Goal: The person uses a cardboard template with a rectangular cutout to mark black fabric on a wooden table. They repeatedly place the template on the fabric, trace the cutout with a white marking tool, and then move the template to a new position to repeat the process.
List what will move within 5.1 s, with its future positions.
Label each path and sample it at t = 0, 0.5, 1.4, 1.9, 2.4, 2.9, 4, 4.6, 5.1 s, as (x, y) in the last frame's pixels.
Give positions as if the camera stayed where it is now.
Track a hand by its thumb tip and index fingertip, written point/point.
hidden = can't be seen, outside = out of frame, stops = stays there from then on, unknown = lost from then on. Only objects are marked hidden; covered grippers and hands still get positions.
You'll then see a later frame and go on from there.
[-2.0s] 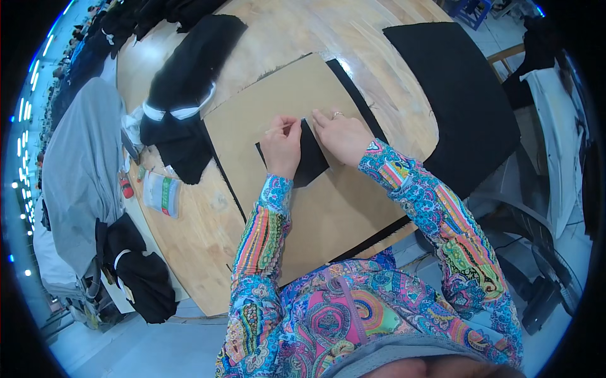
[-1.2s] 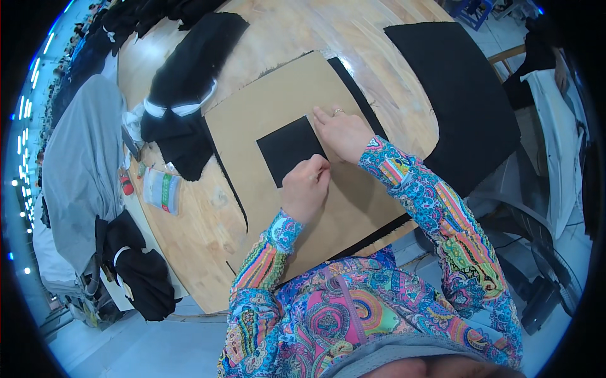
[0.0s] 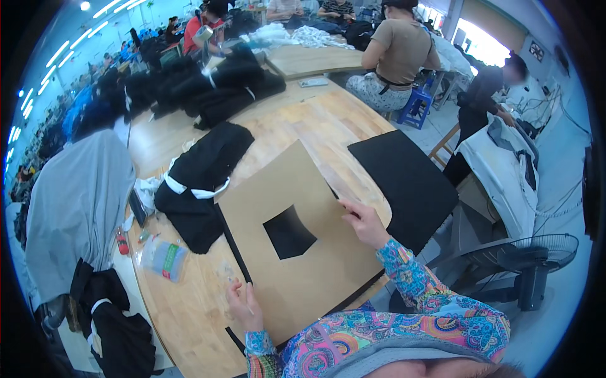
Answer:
brown cardboard template with cutout: (297, 251) (248, 227) (187, 289) stops
thin white marking pen: (237, 293) (204, 311) (244, 321) (264, 325) (265, 321) (262, 321) (215, 311) (156, 220) (360, 195)
black fabric panel: (294, 238) (294, 238) (294, 238) (294, 238) (294, 238) (302, 245) (298, 254) (324, 204) (392, 110)
left hand: (248, 286)/(240, 284) (212, 291)/(202, 293) (288, 335)/(282, 330) (267, 340)/(271, 335) (274, 338)/(274, 335) (270, 339)/(268, 335) (236, 318)/(224, 315) (201, 178)/(193, 182) (369, 145)/(366, 147)
right hand: (344, 218)/(339, 203) (332, 219)/(324, 199) (351, 298)/(345, 287) (344, 300)/(341, 288) (345, 301)/(339, 289) (347, 300)/(340, 289) (353, 277)/(351, 273) (426, 143)/(423, 136) (455, 80)/(449, 79)

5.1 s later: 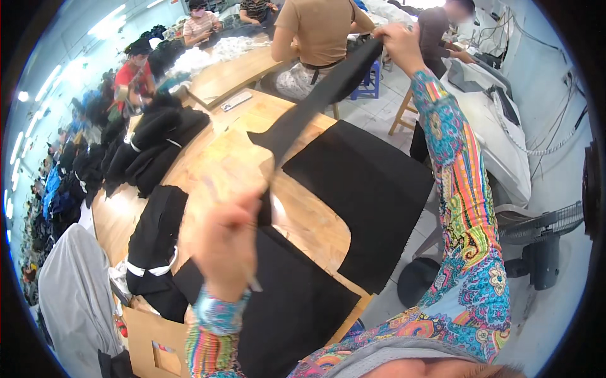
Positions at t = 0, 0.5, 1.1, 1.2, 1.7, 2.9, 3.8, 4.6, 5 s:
thin white marking pen: (254, 280) (355, 248) (356, 275) (314, 303) outside outside (254, 366) (261, 364) (262, 366)
black fabric panel: (305, 115) (366, 185) (375, 191) (369, 194) stops
left hand: (254, 205)/(246, 214) (359, 262)/(361, 261) (365, 292)/(361, 286) (327, 302)/(322, 300) (235, 371)/(228, 374) outside (260, 359)/(254, 361) (270, 358)/(263, 357) (268, 362)/(263, 359)
right hand: (381, 39)/(375, 41) (415, 159)/(412, 160) (432, 176)/(429, 174) (431, 174)/(428, 171) (279, 283)/(270, 264) (230, 295)/(223, 264) (290, 346)/(282, 314) (299, 331)/(293, 306) (314, 326)/(305, 313)

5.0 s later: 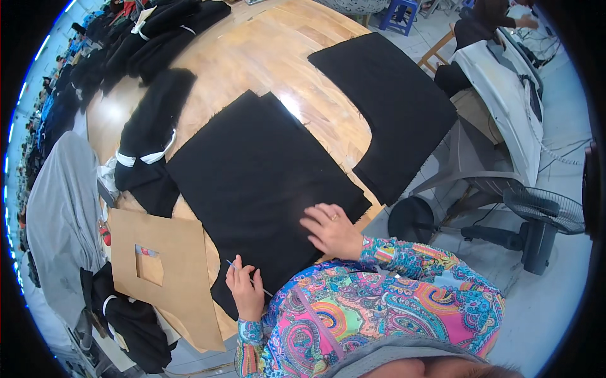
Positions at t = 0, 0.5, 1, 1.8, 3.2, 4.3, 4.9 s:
brown cardboard template with cutout: (168, 271) (168, 271) (168, 271) (176, 266) (117, 241) (262, 203) (260, 194)
thin white marking pen: (249, 278) (248, 279) (254, 280) hidden hidden (190, 211) (250, 123)
left hand: (256, 273)/(251, 270) (255, 272)/(252, 270) (257, 271)/(254, 269) (154, 284)/(146, 293) (86, 342)/(89, 344) (192, 202)/(187, 205) (254, 118)/(247, 112)
right hand: (313, 235)/(307, 218) (269, 216)/(263, 187) (279, 194)/(281, 157) (265, 232)/(254, 193) (248, 168)/(250, 133) (333, 181)/(325, 162) (331, 184)/(323, 163)

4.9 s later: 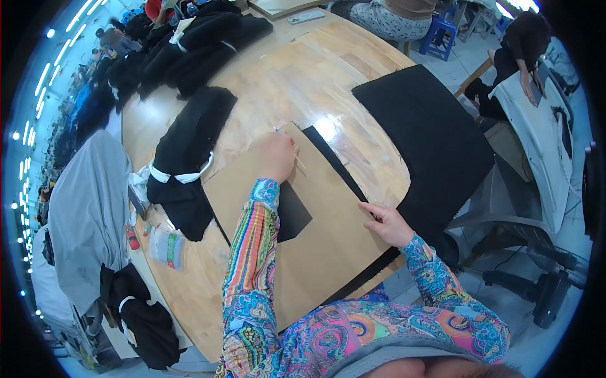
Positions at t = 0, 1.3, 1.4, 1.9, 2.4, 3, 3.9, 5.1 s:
brown cardboard template with cutout: (295, 227) (306, 233) (306, 233) (307, 234) (307, 234) (307, 234) (304, 227) (298, 232)
thin white marking pen: (292, 153) (288, 151) (289, 152) (288, 151) (289, 151) (291, 151) (297, 162) (217, 194)
left hand: (297, 149)/(290, 141) (295, 146)/(289, 142) (294, 147)/(289, 143) (295, 147)/(289, 143) (294, 147)/(288, 141) (297, 146)/(290, 141) (299, 146)/(291, 142) (228, 190)/(217, 190)
right hand: (366, 226)/(361, 204) (383, 251)/(383, 239) (383, 250)/(385, 238) (382, 250)/(391, 239) (385, 248)/(390, 237) (386, 245)/(386, 236) (361, 220)/(359, 197) (314, 190)/(320, 164)

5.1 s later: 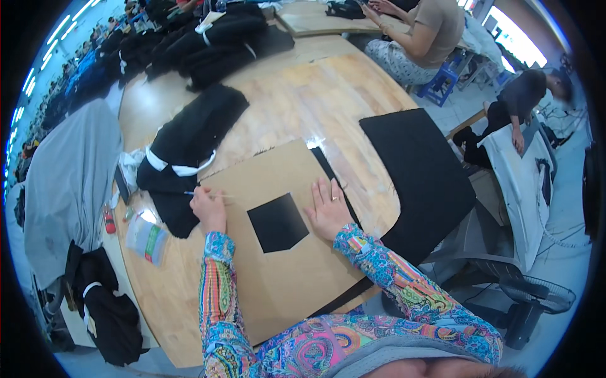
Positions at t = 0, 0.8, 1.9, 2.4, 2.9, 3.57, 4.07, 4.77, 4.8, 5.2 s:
thin white marking pen: (208, 195) (285, 151) (284, 154) (287, 201) (280, 186) stops
left hand: (220, 193)/(209, 191) (290, 154)/(287, 148) (287, 152)/(286, 148) (290, 184)/(284, 177) stops
right hand: (308, 207)/(317, 184) (304, 211)/(314, 187) (305, 215)/(313, 194) (301, 221)/(309, 198) (322, 296)/(326, 265) (335, 291)/(327, 280) (342, 291)/(331, 282) (345, 289)/(336, 283) stops

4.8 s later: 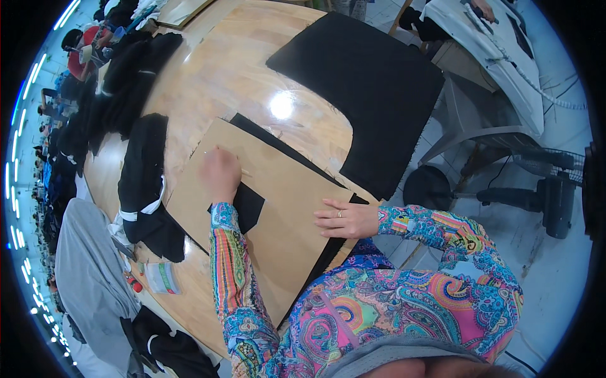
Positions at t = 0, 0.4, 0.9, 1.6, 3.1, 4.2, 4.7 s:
thin white marking pen: (232, 166) (230, 165) (238, 170) (240, 172) (214, 122) (215, 135) (213, 191)
left hand: (234, 158)/(226, 156) (234, 158)/(226, 156) (236, 158)/(228, 156) (237, 158)/(229, 156) (215, 122)/(211, 122) (219, 131)/(212, 129) (215, 188)/(210, 183)
right hand: (338, 233)/(323, 232) (340, 231)/(325, 231) (343, 233)/(327, 231) (340, 238)/(324, 231) (282, 220)/(272, 186) (281, 220)/(271, 186) (284, 194)/(254, 169)

